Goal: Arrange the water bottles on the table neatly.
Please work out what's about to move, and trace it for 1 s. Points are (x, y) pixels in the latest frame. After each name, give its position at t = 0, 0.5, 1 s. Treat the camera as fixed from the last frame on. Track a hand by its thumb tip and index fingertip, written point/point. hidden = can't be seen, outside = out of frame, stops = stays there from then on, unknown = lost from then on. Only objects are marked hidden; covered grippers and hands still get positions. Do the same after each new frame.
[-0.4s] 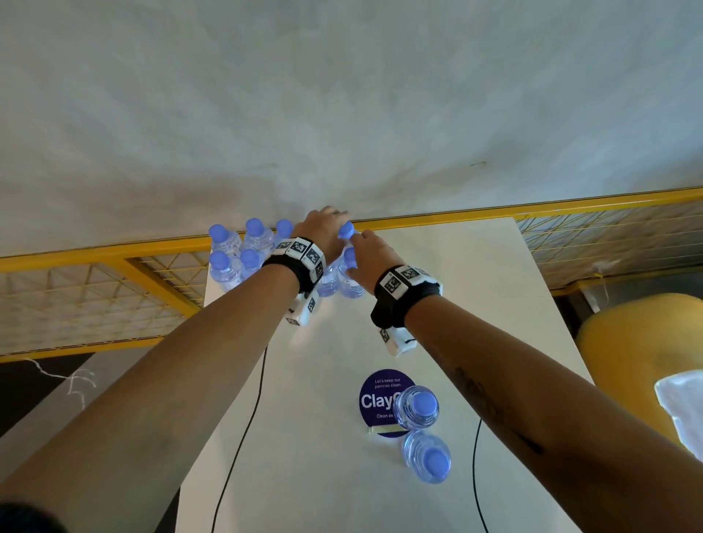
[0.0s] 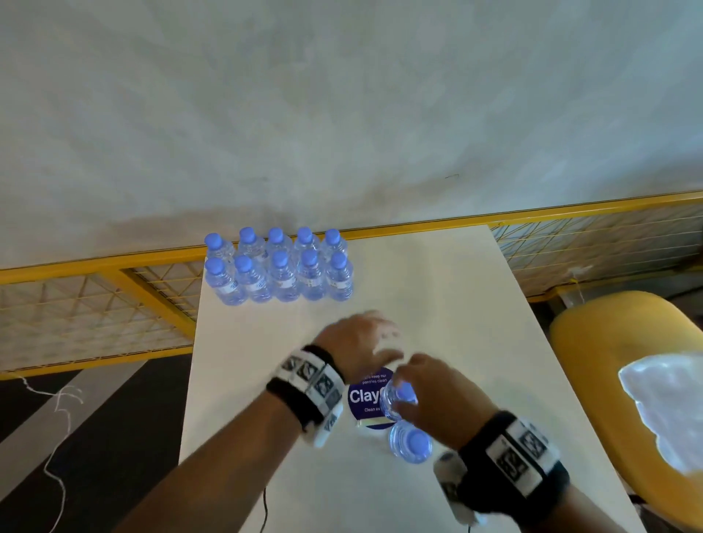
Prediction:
small water bottle with blue cap: (398, 398) (408, 392) (385, 264)
left hand: (401, 355)/(396, 336) (414, 397)/(404, 384) (391, 251)/(383, 248)
right hand: (395, 403)/(394, 387) (418, 460)/(409, 444) (411, 455)/(408, 443)

